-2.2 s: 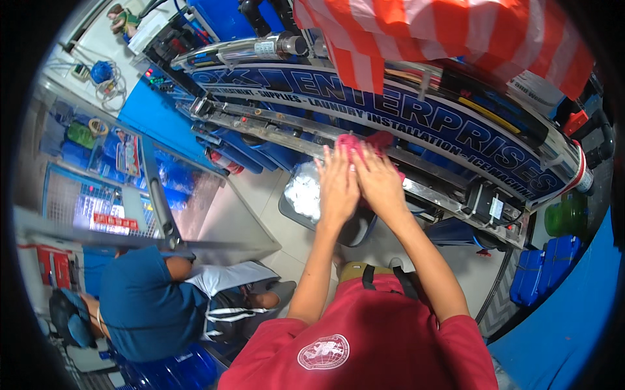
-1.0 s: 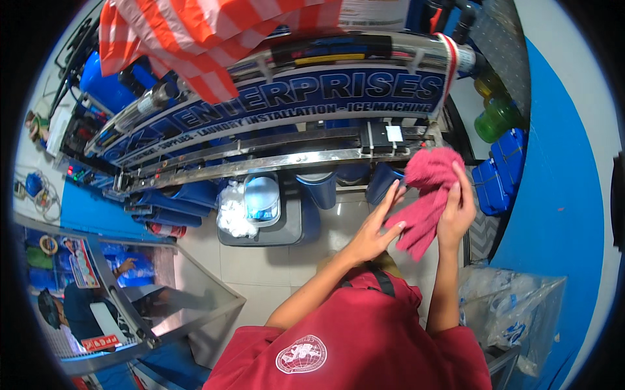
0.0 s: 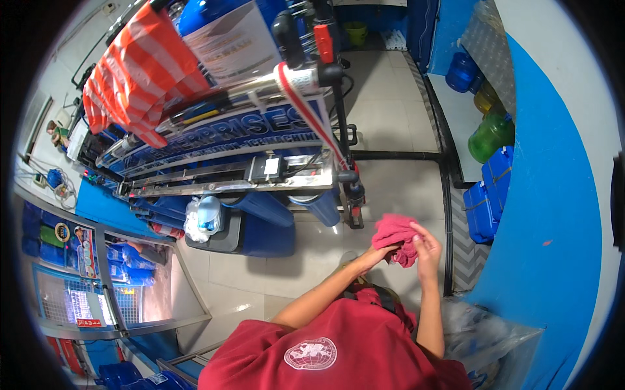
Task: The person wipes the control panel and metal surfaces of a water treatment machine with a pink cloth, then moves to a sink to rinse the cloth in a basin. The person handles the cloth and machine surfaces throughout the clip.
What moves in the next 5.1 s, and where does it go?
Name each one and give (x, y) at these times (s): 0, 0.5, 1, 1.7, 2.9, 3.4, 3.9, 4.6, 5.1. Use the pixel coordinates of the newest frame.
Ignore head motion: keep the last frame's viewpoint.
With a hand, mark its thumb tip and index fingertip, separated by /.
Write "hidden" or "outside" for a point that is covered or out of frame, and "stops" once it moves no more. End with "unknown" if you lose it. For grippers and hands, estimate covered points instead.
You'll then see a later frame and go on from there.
pink cloth: (396, 237) (453, 177) (495, 151) (414, 49) (401, 8) outside outside stops
left hand: (395, 243)/(400, 238) (461, 170)/(458, 171) (502, 114)/(502, 128) (391, 37)/(389, 31) (402, 2)/(400, 1) outside outside outside outside
right hand: (414, 238)/(413, 223) (473, 183)/(469, 174) (500, 169)/(495, 163) (435, 52)/(424, 53) (411, 14)/(408, 16) (384, 5)/(381, 5) outside outside outside

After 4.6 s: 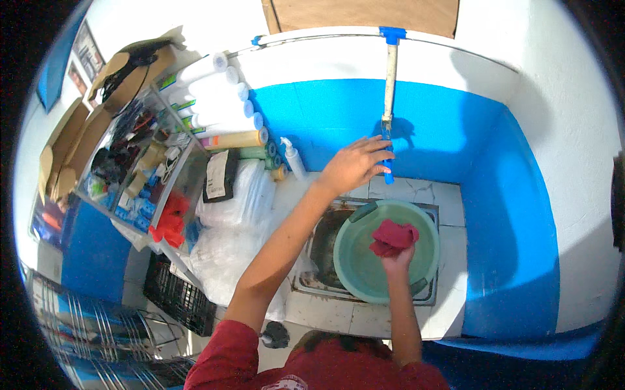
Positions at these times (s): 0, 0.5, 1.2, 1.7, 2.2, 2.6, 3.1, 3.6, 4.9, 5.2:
pink cloth: (394, 237) (386, 221) (389, 227) (397, 206) (386, 239) (369, 267) (386, 247) (389, 270) (411, 233) (414, 230)
blue plastic faucet handle: (388, 156) (396, 150) (395, 148) (395, 148) (395, 148) (396, 143) (395, 147) (399, 150) (386, 152) (386, 152)
left hand: (390, 174)/(394, 154) (398, 157)/(396, 138) (382, 207)/(375, 175) (395, 224)/(389, 198) (384, 174)/(377, 147) (407, 175)/(405, 138) (411, 176)/(408, 140) (409, 177)/(409, 144) (405, 261)/(409, 243) (397, 244)/(400, 225)
right hand: (413, 230)/(401, 222) (409, 208)/(402, 202) (400, 216)/(405, 203) (410, 189)/(407, 190) (383, 231)/(391, 221) (368, 277)/(363, 271) (387, 259)/(389, 239) (403, 262)/(396, 254) (428, 210)/(417, 199) (454, 217)/(450, 212)

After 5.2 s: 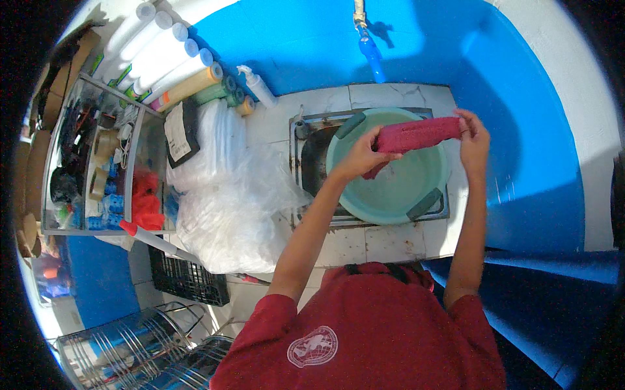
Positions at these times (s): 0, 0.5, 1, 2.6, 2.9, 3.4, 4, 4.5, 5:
pink cloth: (415, 136) (396, 140) (386, 135) (402, 137) (392, 155) (393, 166) (381, 160) (380, 168) (379, 182)
left hand: (401, 153)/(399, 132) (400, 119)/(395, 122) (380, 108)/(381, 116) (388, 111)/(392, 117) (401, 142)/(400, 156) (403, 168)/(397, 171) (368, 169)/(369, 158) (368, 178)/(366, 168) (365, 176)/(365, 168)
right hand: (457, 118)/(451, 112) (408, 147)/(390, 141) (391, 136)/(391, 130) (409, 127)/(410, 119) (376, 184)/(371, 179) (372, 196)/(364, 189) (391, 158)/(396, 148) (393, 160)/(390, 155) (389, 201)/(386, 195)

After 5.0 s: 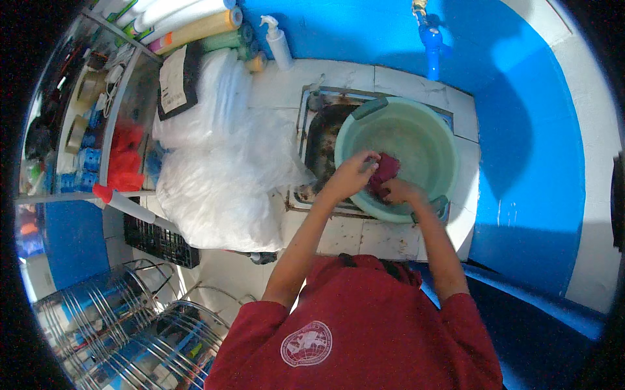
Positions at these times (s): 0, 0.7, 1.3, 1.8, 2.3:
pink cloth: (385, 174) (383, 154) (429, 148) (422, 155) (394, 182)
left hand: (375, 166)/(376, 157) (382, 178)/(384, 154) (419, 158)/(417, 147) (408, 161)/(405, 153) (392, 172)/(392, 147)
right hand: (388, 193)/(386, 187) (381, 177)/(380, 159) (463, 141)/(458, 145) (427, 156)/(433, 147) (393, 187)/(396, 182)

